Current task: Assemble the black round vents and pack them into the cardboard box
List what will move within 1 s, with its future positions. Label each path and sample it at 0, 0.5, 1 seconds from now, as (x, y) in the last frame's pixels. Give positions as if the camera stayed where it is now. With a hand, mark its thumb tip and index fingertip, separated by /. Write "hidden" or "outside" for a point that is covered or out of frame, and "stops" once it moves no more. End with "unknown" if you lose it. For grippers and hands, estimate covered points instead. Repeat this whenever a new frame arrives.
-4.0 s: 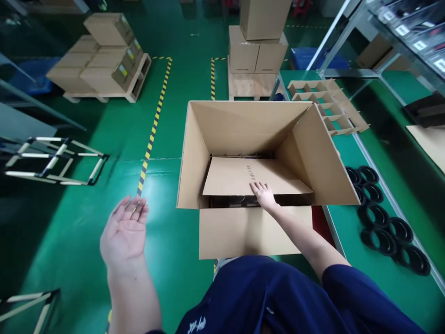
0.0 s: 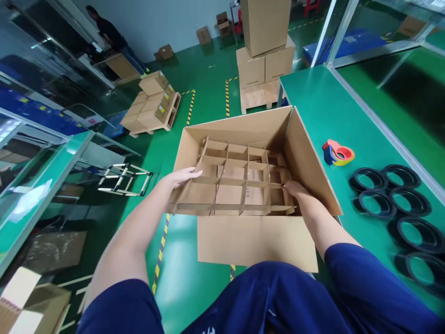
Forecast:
cardboard divider grid: (236, 179) (248, 185) (243, 183)
left hand: (205, 173)/(203, 171) (220, 188)/(213, 186) (224, 201)/(224, 200)

